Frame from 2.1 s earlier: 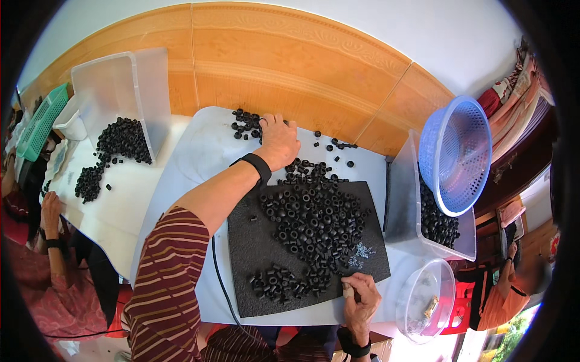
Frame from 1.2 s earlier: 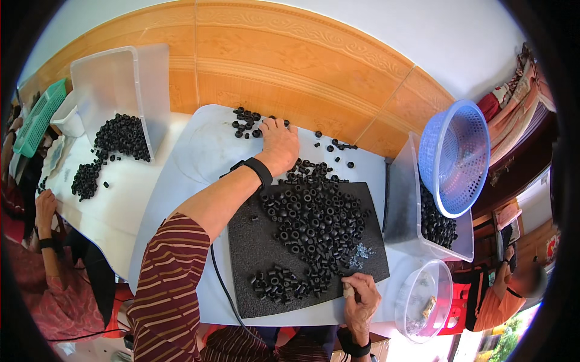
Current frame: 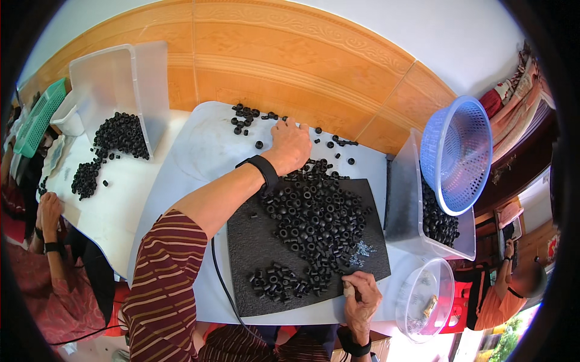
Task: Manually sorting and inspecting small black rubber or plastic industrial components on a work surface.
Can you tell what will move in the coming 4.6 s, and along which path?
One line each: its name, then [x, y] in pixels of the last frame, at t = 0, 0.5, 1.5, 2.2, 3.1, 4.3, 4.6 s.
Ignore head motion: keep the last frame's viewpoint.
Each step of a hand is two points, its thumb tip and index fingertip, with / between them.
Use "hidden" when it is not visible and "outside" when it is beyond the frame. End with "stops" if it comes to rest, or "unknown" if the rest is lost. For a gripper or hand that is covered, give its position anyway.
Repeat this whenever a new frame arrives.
left hand: [304, 145]/[297, 136] [299, 128]/[287, 116] [294, 145]/[284, 134] [276, 146]/[267, 137] [230, 106]/[235, 100] [302, 146]/[292, 136] [303, 158]/[290, 155]

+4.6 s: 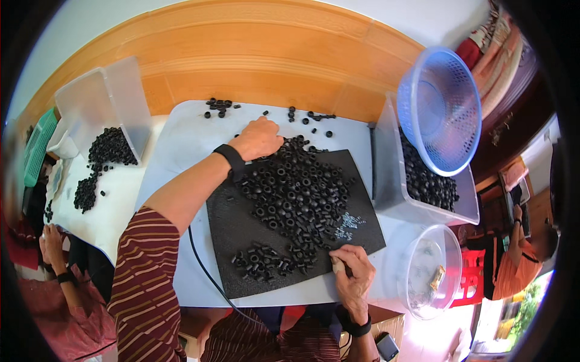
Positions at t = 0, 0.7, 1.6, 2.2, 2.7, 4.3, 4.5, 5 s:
left hand: [281, 139]/[269, 139] [289, 175]/[278, 168] [259, 160]/[248, 161] [300, 142]/[294, 136] [306, 155]/[293, 151] [279, 323]/[278, 313] [276, 322]/[274, 307] [260, 307]/[261, 301]

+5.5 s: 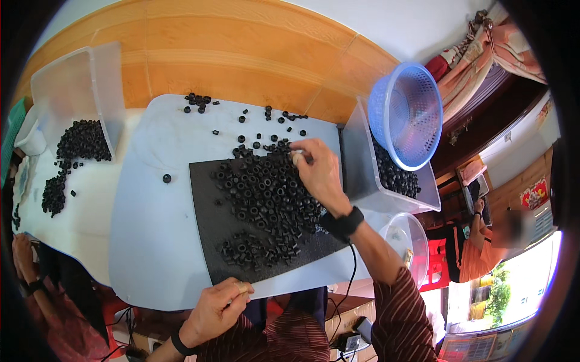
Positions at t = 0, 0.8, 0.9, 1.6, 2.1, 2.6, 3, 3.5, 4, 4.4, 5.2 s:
right hand: [298, 157]/[297, 149] [268, 112]/[267, 109] [264, 112]/[263, 108] [258, 118]/[258, 117] [250, 152]/[253, 146] [259, 165]/[263, 159] [290, 125]/[300, 126] [251, 149]/[258, 145] [256, 155]/[262, 143] [224, 132]/[240, 124] [248, 166]/[249, 158]

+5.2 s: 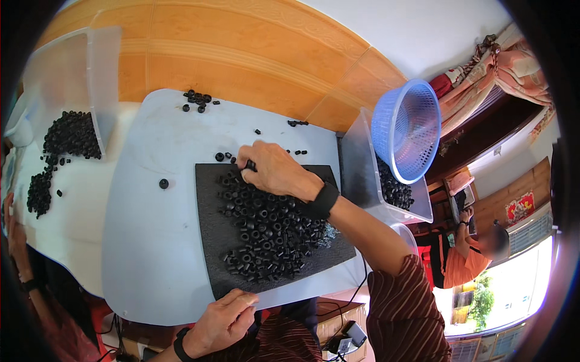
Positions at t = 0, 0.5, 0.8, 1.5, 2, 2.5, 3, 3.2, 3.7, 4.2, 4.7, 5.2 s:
right hand: [247, 173]/[248, 165] [281, 144]/[296, 143] [241, 158]/[256, 150] [254, 170]/[255, 164] [263, 133]/[271, 131] [221, 158]/[234, 150] [249, 166]/[248, 161] [255, 172]/[256, 169] [261, 151]/[273, 153] [252, 162]/[252, 152] [284, 158]/[287, 157] [284, 153]/[283, 153]

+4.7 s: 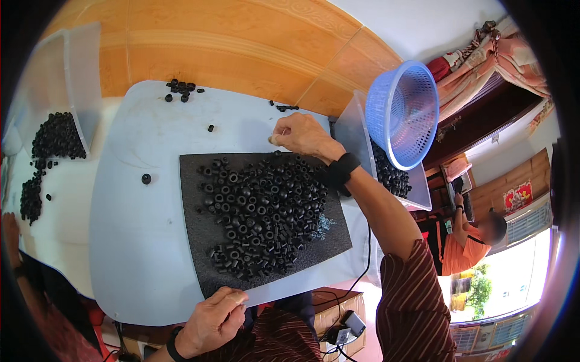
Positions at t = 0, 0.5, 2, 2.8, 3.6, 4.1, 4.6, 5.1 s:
round black rubber ring: [146, 179] [146, 179] [146, 179] [146, 179] [146, 179] [146, 179] [146, 179] [200, 186]
small black sleeve: [210, 129] [210, 129] [231, 128] [253, 140] hidden hidden hidden hidden
right hand: [272, 145]/[277, 143] [274, 139]/[272, 140] [229, 133]/[228, 128] [287, 131]/[288, 130] [262, 149]/[262, 144] [195, 164]/[188, 151] [166, 178]/[162, 176] [173, 205]/[166, 202]

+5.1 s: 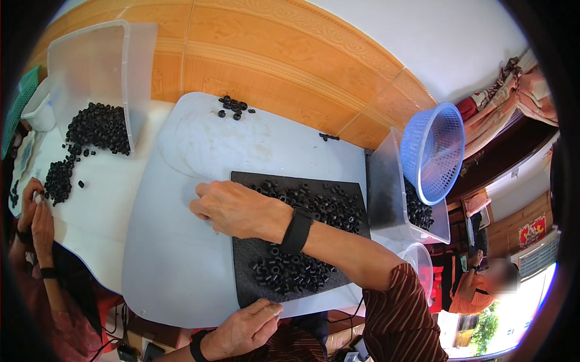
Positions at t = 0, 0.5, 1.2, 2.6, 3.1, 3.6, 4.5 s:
round black rubber ring: [253, 204] [306, 216] hidden hidden hidden hidden hidden
left hand: [274, 321]/[280, 309] [269, 314]/[275, 307] [261, 305]/[264, 301] [289, 302]/[290, 299] [292, 285]/[293, 280] [304, 282]/[308, 278] [308, 296]/[313, 294]
right hand: [218, 216]/[212, 213] [308, 217]/[300, 207] [336, 273]/[335, 268] [308, 277]/[310, 272] [297, 270]/[296, 267] [334, 271]/[334, 266] [354, 257]/[355, 248]

